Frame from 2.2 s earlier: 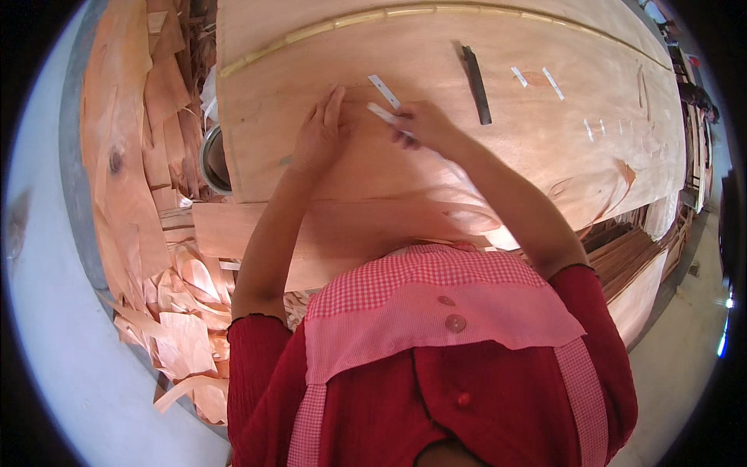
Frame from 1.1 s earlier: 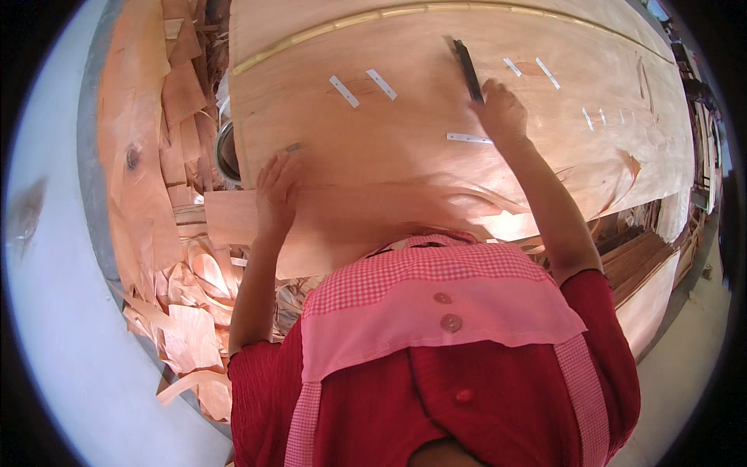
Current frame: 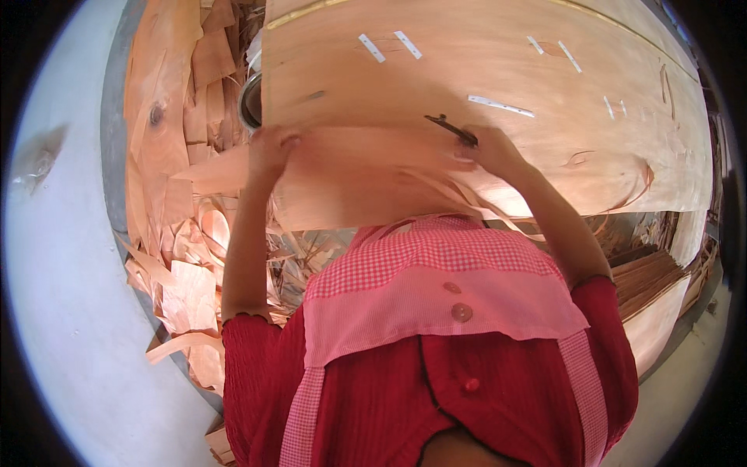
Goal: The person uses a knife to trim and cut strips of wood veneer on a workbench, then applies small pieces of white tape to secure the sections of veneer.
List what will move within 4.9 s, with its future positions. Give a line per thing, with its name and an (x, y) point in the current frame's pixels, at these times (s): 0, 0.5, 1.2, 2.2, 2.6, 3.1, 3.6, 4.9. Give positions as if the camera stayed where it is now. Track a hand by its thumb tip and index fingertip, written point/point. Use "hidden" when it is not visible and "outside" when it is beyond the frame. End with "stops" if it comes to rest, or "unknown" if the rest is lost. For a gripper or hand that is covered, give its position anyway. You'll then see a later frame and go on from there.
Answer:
black knife: (458, 132) (343, 102) (319, 108) (358, 99) (386, 87) (416, 151) (452, 100) (333, 107)
long ragged veneer strip: (344, 159) (301, 115) (316, 116) (336, 111) (342, 110) (345, 151) (335, 147) (307, 145)
white tape strip: (501, 106) (501, 106) (501, 106) (501, 106) (501, 106) (501, 106) (437, 107) (318, 114)
left hand: (296, 142)/(294, 134) (288, 104)/(287, 90) (311, 108)/(299, 93) (331, 103)/(285, 93) (327, 96)/(308, 77) (338, 114)/(341, 99) (347, 115)/(348, 101) (321, 122)/(316, 103)
right hand: (458, 152)/(464, 143) (344, 94)/(341, 99) (331, 107)/(335, 101) (386, 105)/(371, 88) (397, 94)/(410, 91) (417, 155)/(413, 141) (454, 120)/(461, 116) (322, 108)/(327, 112)

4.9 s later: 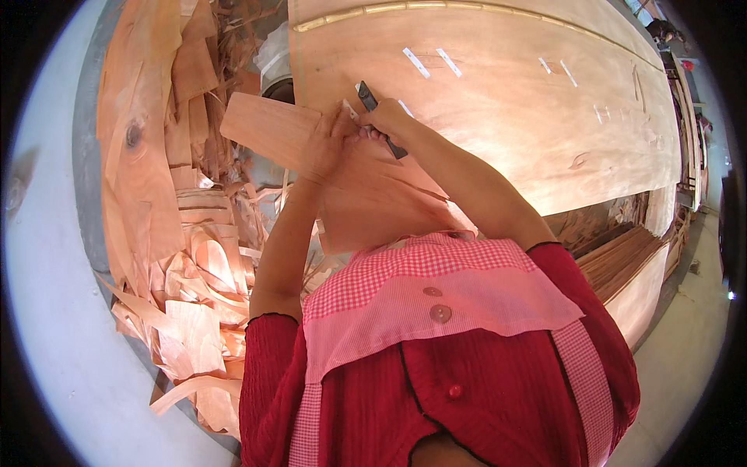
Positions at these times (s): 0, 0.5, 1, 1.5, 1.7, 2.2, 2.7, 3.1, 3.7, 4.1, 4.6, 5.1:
black knife: (381, 119) (428, 97) (535, 130) (600, 135) (563, 161) (583, 111) (384, 70) (432, 80) (395, 54) (445, 60) (497, 80) (470, 29)
long ragged veneer strip: (344, 160) (351, 159) (360, 178) (414, 59) (407, 55) (413, 60) (394, 65) (398, 67) (387, 64) (398, 66) (411, 61) (402, 46)
white tape strip: (364, 126) (425, 108) (490, 129) (537, 149) stops
left hand: (355, 135)/(350, 115) (347, 138)/(348, 114) (324, 155)/(325, 149) (412, 46)/(407, 37) (424, 41)/(418, 28) (396, 92)/(389, 67) (363, 74)/(356, 58) (389, 76)/(352, 59) (398, 76)/(339, 55) (396, 79)/(397, 64) (398, 77)/(396, 65) (402, 78)/(396, 58)
right hand: (357, 120)/(363, 125) (422, 112)/(426, 112) (530, 136)/(539, 138) (596, 117)/(588, 118) (553, 154)/(545, 146) (582, 113)/(584, 108) (394, 69)/(392, 71) (444, 79)/(429, 73) (380, 69)/(361, 69) (438, 65)/(422, 53) (502, 89)/(503, 75) (466, 36)/(475, 36)

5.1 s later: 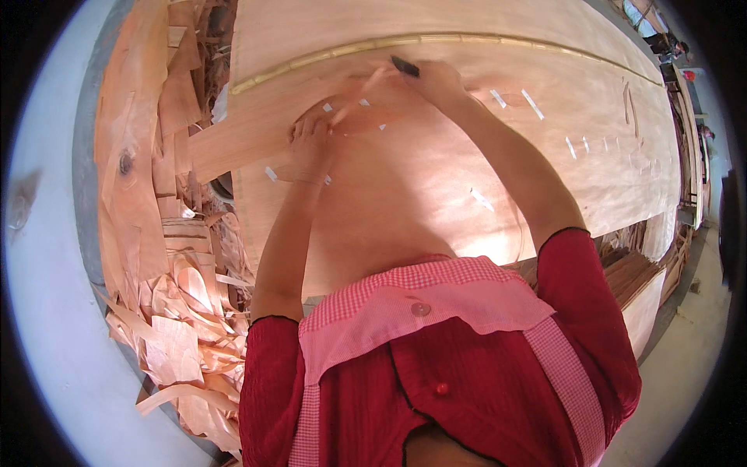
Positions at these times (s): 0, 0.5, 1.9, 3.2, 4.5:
black knife: (407, 68) (500, 180) (343, 131) (444, 145) (472, 193)
long ragged veneer strip: (344, 91) (389, 81) (389, 81) (389, 81) (438, 43)
white tape strip: (481, 198) (481, 198) (315, 129) (418, 129) hidden
left hand: (334, 132)/(326, 111) (330, 130)/(330, 122) (306, 141)/(304, 120) (403, 147)/(397, 119) (349, 56)/(347, 51)
right hand: (401, 77)/(415, 74) (499, 182)/(503, 165) (320, 131)/(324, 134) (422, 134)/(424, 140) (456, 183)/(455, 190)

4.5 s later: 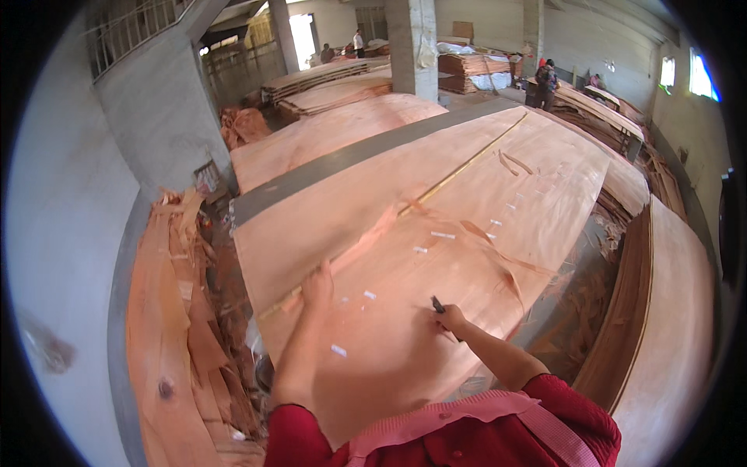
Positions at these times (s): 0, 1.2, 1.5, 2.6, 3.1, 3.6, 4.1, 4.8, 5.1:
black knife: (444, 315) (341, 392) (306, 383) (233, 336) (279, 331) (292, 329) (279, 337) (299, 364) (318, 374)
white tape strip: hidden (253, 352) (263, 347) (196, 319) (239, 314) (255, 314) (238, 304) (263, 338) (290, 342)
left hand: (322, 275)/(319, 273) (210, 454)/(208, 449) (271, 366)/(263, 354) (221, 320)/(223, 331) (258, 321)/(264, 315) (276, 326)/(286, 316) (254, 301)/(255, 302) (285, 344)/(283, 343) (291, 340)/(296, 339)
right hand: (429, 316)/(432, 322) (326, 381)/(331, 374) (295, 374)/(298, 369) (224, 330)/(229, 324) (266, 329)/(269, 330) (282, 329)/(281, 325) (270, 333)/(272, 337) (290, 359)/(290, 360) (312, 369)/(312, 373)

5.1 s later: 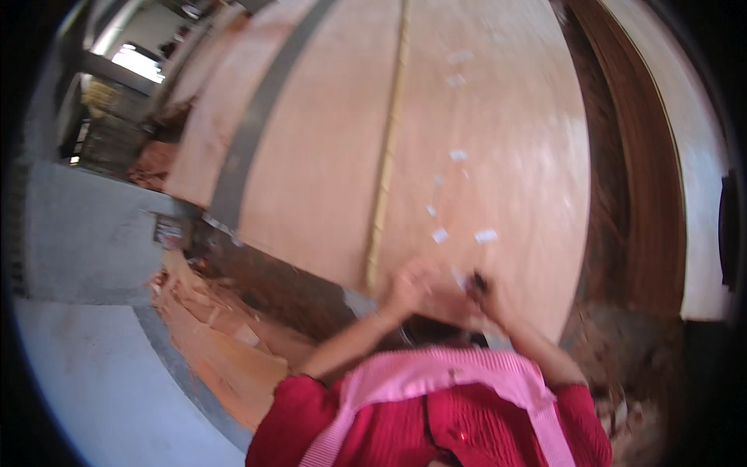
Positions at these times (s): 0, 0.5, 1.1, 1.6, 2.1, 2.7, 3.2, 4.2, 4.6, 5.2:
black knife: (479, 284) (490, 216) (493, 203) (522, 206) (452, 348) (353, 296) (391, 297) (438, 255) (395, 260) (455, 285)
large patched veneer sheet: (414, 117) (414, 117) (414, 117) (414, 117) (414, 117) (414, 117) (364, 99) (422, 86) (455, 82) (474, 112)
long bamboo pole: (393, 117) (393, 117) (393, 117) (393, 117) (393, 117) (393, 117) (364, 95) (332, 279) (311, 271) (443, 313)
white tape strip: (458, 278) (457, 209) (465, 199) (443, 270) (416, 340) (325, 279) hidden hidden hidden hidden
left hand: (431, 276)/(433, 271) (442, 209)/(443, 200) (441, 205)/(445, 190) (454, 221)/(457, 202) (335, 272)/(335, 256) (329, 261)/(332, 252) (306, 239)/(297, 223) (338, 285)/(317, 276) (317, 279)/(299, 266) (368, 269)/(345, 232)
right hand: (469, 284)/(471, 288) (471, 213)/(474, 221) (472, 203)/(476, 209) (504, 204)/(505, 209) (437, 338)/(436, 338) (348, 276)/(346, 279) (375, 283)/(383, 278) (418, 242)/(423, 250) (385, 268)/(400, 262) (433, 273)/(431, 291)

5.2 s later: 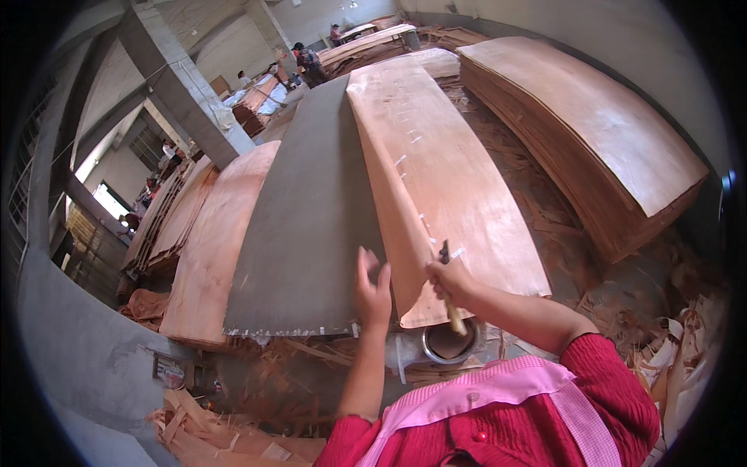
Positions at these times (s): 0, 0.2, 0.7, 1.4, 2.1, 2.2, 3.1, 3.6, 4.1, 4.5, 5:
black knife: (445, 264) (513, 261) (671, 207) (697, 171) (705, 163) (705, 161) (697, 171) (697, 179) stops
large patched veneer sheet: (414, 175) (436, 163) (540, 145) (596, 124) (615, 115) (621, 119) (618, 128) (618, 135) (616, 135) (626, 147) (631, 153)
long bamboo pole: (453, 313) (522, 308) (676, 235) (704, 191) (710, 182) (711, 182) hidden hidden hidden (703, 185) (703, 185)
left hand: (388, 268)/(367, 253) (483, 201)/(454, 194) (636, 159)/(616, 137) (677, 142)/(666, 126) (691, 145)/(683, 136) (685, 157)/(684, 150) (647, 195)/(641, 202) (635, 226)/(629, 230) (625, 220)/(620, 224) (636, 214)/(634, 218) (637, 225)/(640, 227)
right hand: (428, 264)/(432, 275) (493, 259)/(502, 267) (663, 195)/(660, 192) (693, 164)/(696, 169) (702, 164)/(701, 163) (703, 163)/(703, 164) (695, 174)/(695, 168) (696, 181)/(695, 174) (694, 176)/(693, 170) (695, 173)/(694, 175) (696, 182)/(696, 180)

